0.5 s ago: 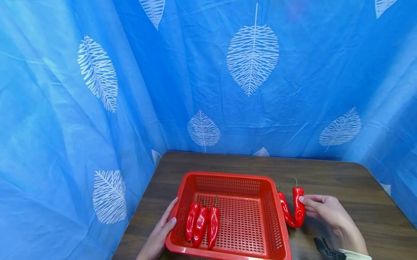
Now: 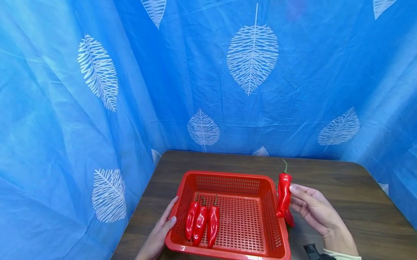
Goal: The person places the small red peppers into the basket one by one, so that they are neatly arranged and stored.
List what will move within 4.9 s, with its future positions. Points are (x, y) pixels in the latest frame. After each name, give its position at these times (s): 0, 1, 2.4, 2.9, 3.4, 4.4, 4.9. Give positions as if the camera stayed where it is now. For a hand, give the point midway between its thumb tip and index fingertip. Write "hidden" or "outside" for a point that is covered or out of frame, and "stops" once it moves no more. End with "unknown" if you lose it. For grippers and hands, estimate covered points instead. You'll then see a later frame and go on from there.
small red pepper: (283, 194) (224, 196) (223, 223) (225, 225) stops
right hand: (287, 188) (226, 189) (224, 217) (228, 218) (232, 216) (273, 189) (308, 191)

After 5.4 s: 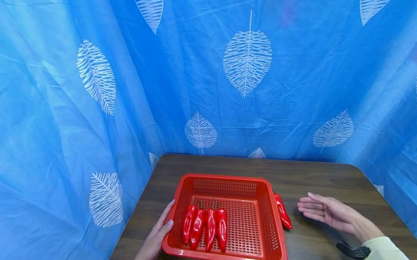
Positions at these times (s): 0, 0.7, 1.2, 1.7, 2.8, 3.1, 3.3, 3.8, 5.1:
small red pepper: (282, 211) (282, 211) (283, 211) (285, 203) (270, 191) (251, 195) (244, 199) (235, 214) hidden
right hand: (308, 198) (288, 206) (283, 206) (285, 196) (274, 182) (254, 185) (246, 188) (236, 207) unknown

